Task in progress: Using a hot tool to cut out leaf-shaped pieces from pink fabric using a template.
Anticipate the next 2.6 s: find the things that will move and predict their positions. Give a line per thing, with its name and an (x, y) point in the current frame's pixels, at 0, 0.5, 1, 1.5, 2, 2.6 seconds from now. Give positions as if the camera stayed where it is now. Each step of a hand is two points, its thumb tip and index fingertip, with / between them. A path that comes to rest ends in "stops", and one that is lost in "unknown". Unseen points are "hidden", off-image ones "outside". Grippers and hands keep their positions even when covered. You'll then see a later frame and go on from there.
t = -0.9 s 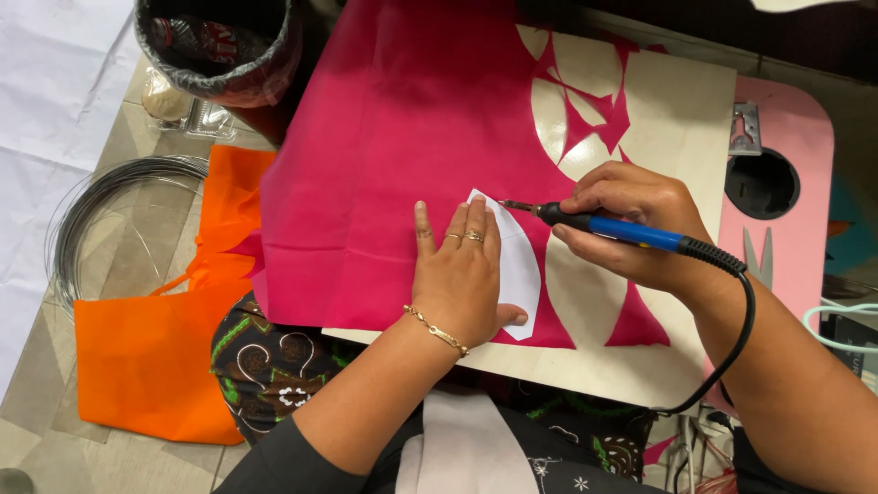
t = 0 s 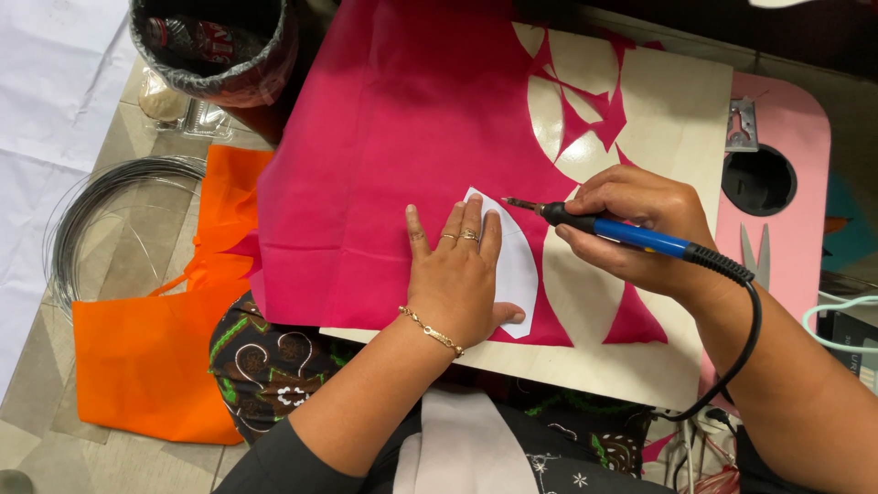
blue and black soldering iron: (620, 231) (610, 228) (618, 233) (627, 241) (631, 249) (634, 264)
right hand: (556, 229)/(567, 213) (553, 223)/(556, 211) (564, 226)/(564, 215) (562, 242)/(573, 224) (566, 248)/(576, 231) (570, 259)/(581, 244)

